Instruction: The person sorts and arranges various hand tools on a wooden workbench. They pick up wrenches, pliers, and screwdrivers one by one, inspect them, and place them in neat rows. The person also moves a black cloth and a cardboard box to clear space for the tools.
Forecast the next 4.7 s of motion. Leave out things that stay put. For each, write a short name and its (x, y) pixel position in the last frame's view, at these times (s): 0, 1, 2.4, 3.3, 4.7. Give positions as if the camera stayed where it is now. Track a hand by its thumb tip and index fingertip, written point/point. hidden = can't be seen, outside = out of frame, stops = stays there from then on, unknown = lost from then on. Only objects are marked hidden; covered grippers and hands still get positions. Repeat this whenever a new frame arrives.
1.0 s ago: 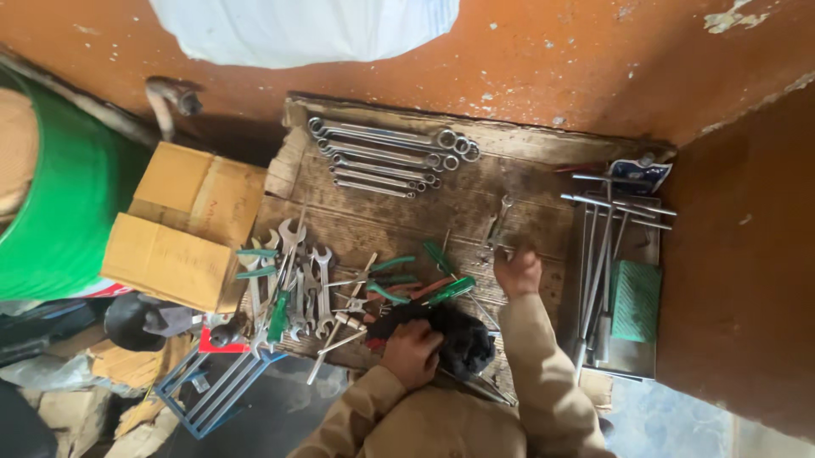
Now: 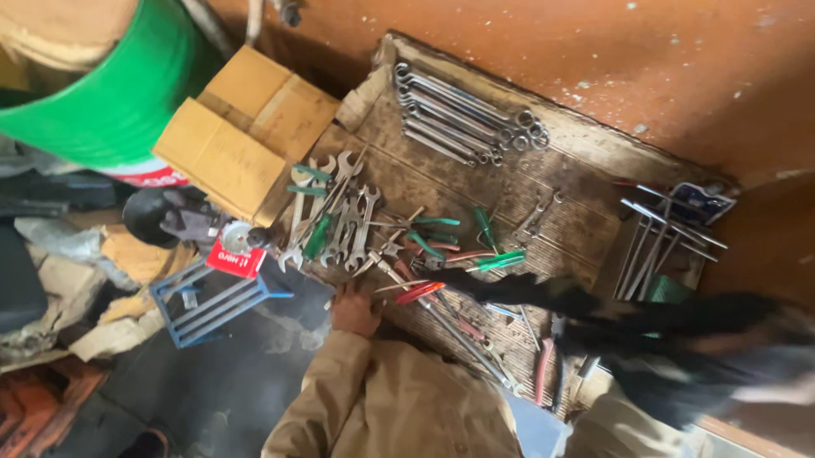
black cloth: (637, 324) (606, 267) stops
long green-handled screwdriver: (484, 266) (493, 249) (133, 66) stops
red-handled screwdriver: (427, 290) (431, 277) hidden (246, 156) hidden
green-handled pliers: (424, 234) (424, 234) (424, 234) (430, 226) (244, 127)
left hand: (382, 304)/(376, 283) (429, 316)/(424, 313) (248, 208)/(232, 190) (248, 173)/(234, 155) (250, 150)/(221, 119)
right hand: (625, 284)/(646, 276) (457, 274)/(460, 267) (461, 274)/(457, 282) (435, 240)/(423, 214) (422, 229)/(415, 210)

